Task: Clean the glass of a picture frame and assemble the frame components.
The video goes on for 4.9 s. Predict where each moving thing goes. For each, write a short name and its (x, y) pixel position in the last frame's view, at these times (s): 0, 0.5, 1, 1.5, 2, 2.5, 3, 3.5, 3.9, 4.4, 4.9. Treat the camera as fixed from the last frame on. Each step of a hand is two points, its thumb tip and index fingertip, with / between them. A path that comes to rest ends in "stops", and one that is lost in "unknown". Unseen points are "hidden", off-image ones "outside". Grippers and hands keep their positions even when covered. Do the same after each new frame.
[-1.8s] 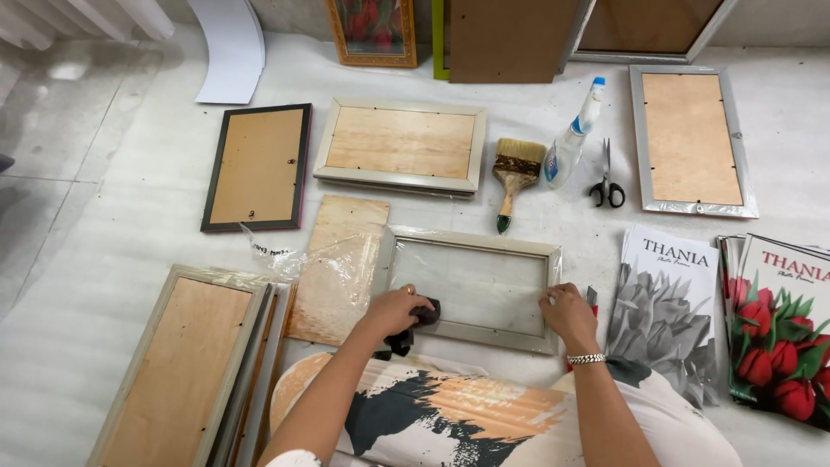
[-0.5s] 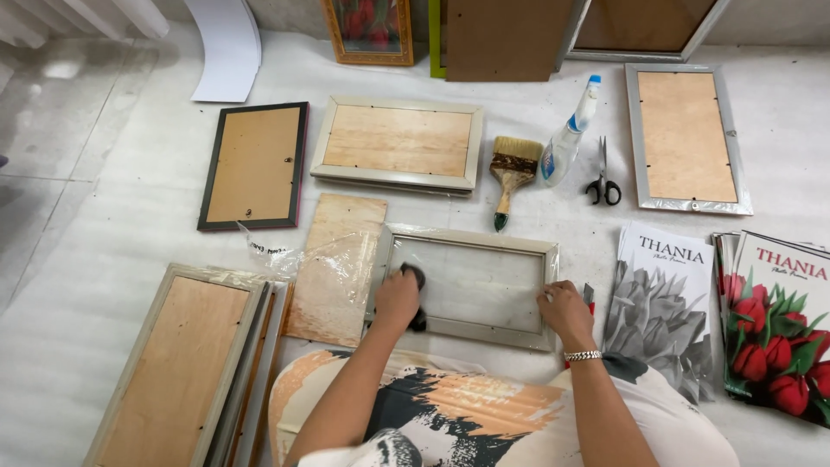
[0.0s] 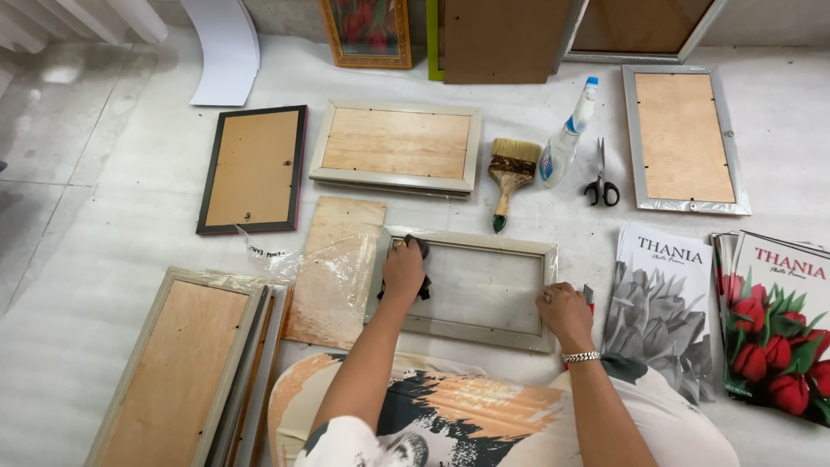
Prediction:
dark cleaning cloth: (415, 262) (404, 311) (407, 285) (406, 271) (403, 312) (426, 300) (444, 266) (468, 290) (489, 322) (504, 276) (515, 275)
left hand: (413, 256)/(410, 247) (405, 312)/(400, 302) (410, 281)/(404, 268) (405, 260)/(399, 248) (402, 303)/(396, 297) (429, 300)/(434, 285) (447, 259)/(458, 247) (469, 290)/(481, 279) (491, 320)/(502, 312) (507, 274)/(513, 266) (518, 272)/(526, 262)
right hand: (541, 299)/(545, 291) (539, 298)/(543, 293) (540, 299)/(545, 291) (542, 298)/(545, 291) (542, 298)/(545, 290) (542, 298)/(542, 292) (542, 298)/(544, 292) (541, 299)/(543, 293) (543, 298)/(544, 293) (544, 297)/(544, 292) (560, 293)/(556, 281)

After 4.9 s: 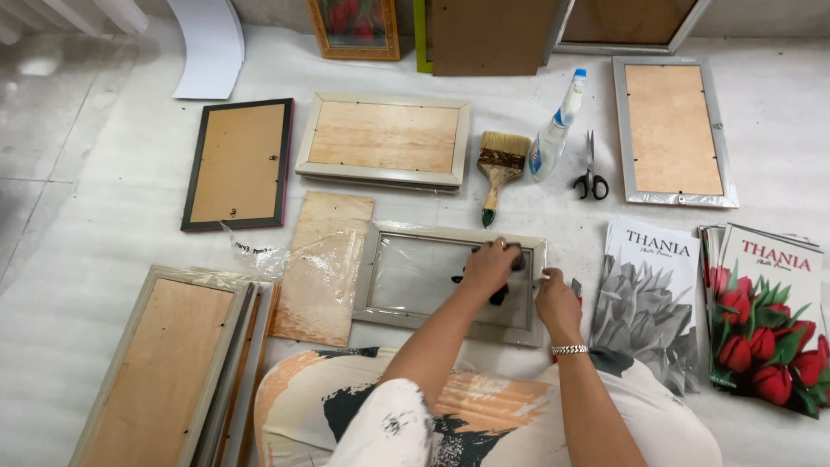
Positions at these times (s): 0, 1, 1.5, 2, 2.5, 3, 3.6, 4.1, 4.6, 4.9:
dark cleaning cloth: (503, 269) (505, 292) (510, 282) (496, 330) (487, 280) (484, 304) (499, 302) (388, 290) (511, 308) (440, 292)
left hand: (507, 266)/(514, 255) (512, 288)/(520, 285) (515, 274)/(522, 269) (496, 332)/(509, 324) (493, 276)/(509, 267) (476, 276)/(469, 263) (345, 289)/(343, 289) (349, 293)/(348, 290) stops
right hand: (548, 287)/(545, 275) (550, 284)/(550, 272) (550, 284)/(548, 273) (551, 287)/(547, 275) (547, 287)/(545, 276) (476, 301)/(490, 285) (483, 316)/(498, 295) (385, 299)/(373, 293) (526, 320)/(507, 305) (442, 301)/(428, 291)

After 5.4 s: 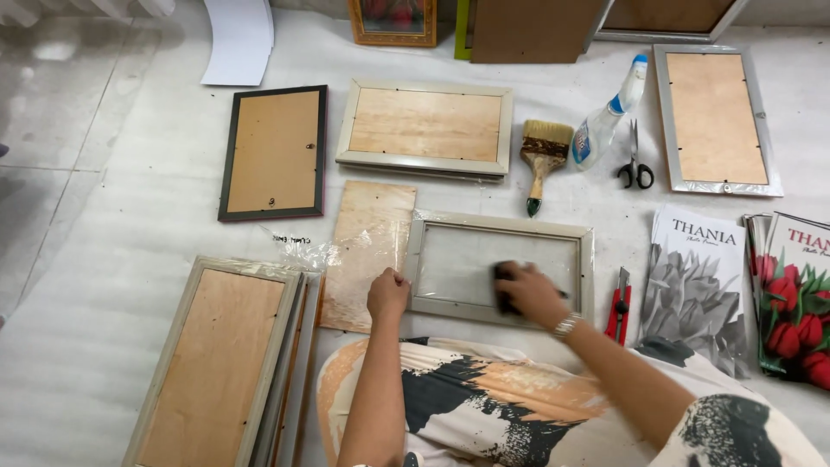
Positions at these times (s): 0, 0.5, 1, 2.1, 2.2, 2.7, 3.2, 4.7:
dark cleaning cloth: (510, 285) (461, 271) (548, 274) (523, 260) (477, 257) (523, 260) (485, 254) (480, 251)
right hand: (517, 297)/(498, 288) (459, 284)/(449, 277) (548, 286)/(538, 273) (521, 264)/(517, 258) (470, 262)/(464, 256) (521, 272)/(514, 258) (477, 258)/(479, 241) (481, 266)/(476, 247)

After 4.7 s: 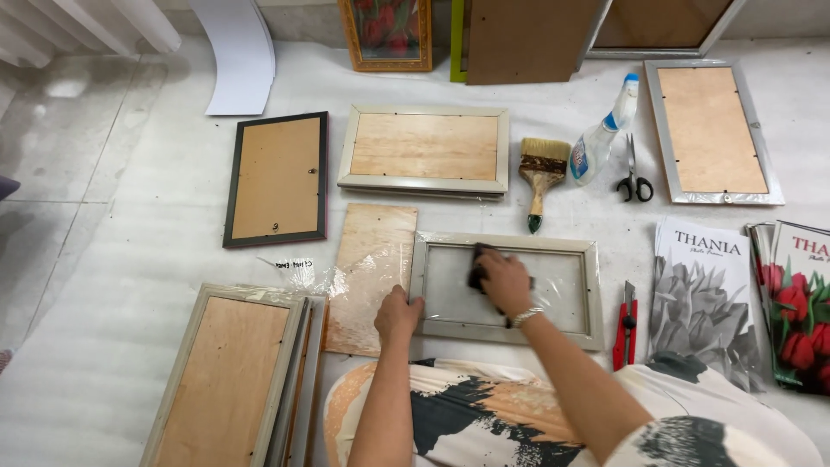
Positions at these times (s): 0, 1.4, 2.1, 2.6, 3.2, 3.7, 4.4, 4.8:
dark cleaning cloth: (485, 267) (503, 288) (577, 305) (450, 303) (493, 297) (531, 307) (436, 304) (545, 306)
right hand: (487, 282)/(481, 263) (500, 299)/(493, 284) (580, 310)/(569, 300) (449, 307)/(438, 305) (494, 308)/(482, 299) (549, 317)/(529, 314) (432, 305)/(421, 301) (558, 315)/(536, 311)

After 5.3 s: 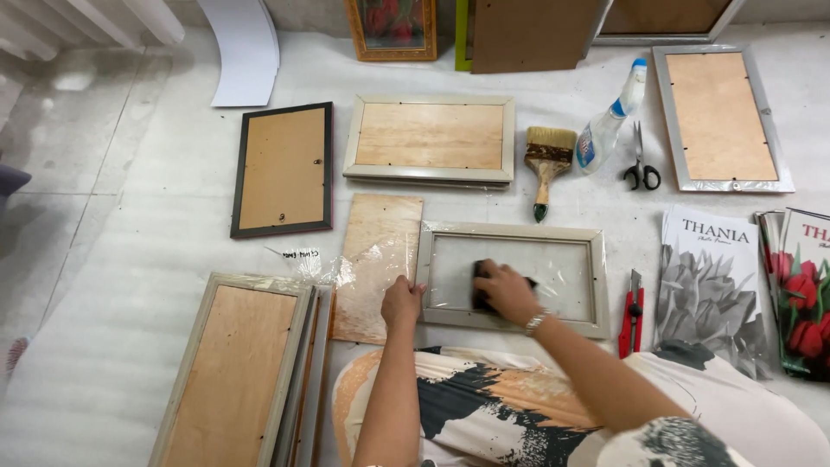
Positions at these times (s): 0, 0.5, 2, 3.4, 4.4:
dark cleaning cloth: (488, 285) (531, 292) (446, 270) (581, 266) (444, 256)
right hand: (493, 299)/(477, 288) (543, 305)/(522, 294) (441, 284)/(430, 273) (579, 278)/(577, 254) (454, 267)/(437, 250)

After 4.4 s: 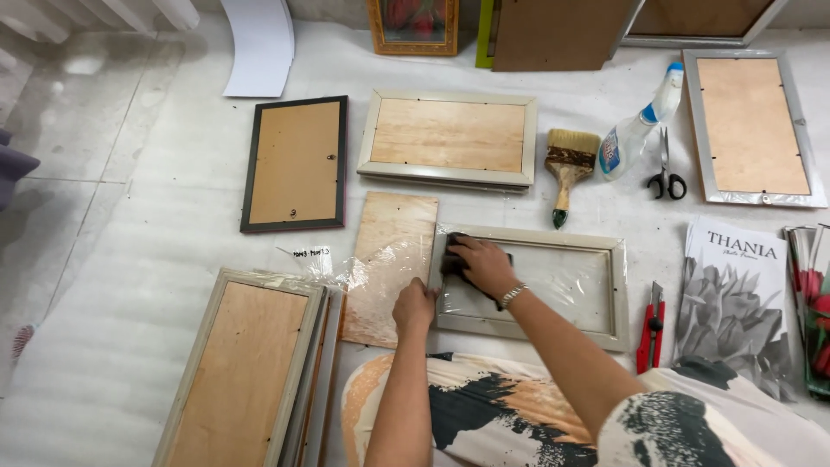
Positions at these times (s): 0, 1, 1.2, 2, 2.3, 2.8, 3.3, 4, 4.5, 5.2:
dark cleaning cloth: (459, 257) (478, 275) (574, 284) (528, 296) (575, 299) (485, 296) (554, 300) (579, 310) (462, 293) (553, 297)
right hand: (469, 269)/(451, 251) (488, 290)/(467, 272) (577, 303)/(564, 282) (537, 302)/(517, 295) (581, 311)/(570, 296) (490, 301)/(475, 300) (565, 316)/(546, 297) (595, 324)/(575, 311) (466, 299)/(453, 292) (561, 305)/(549, 290)

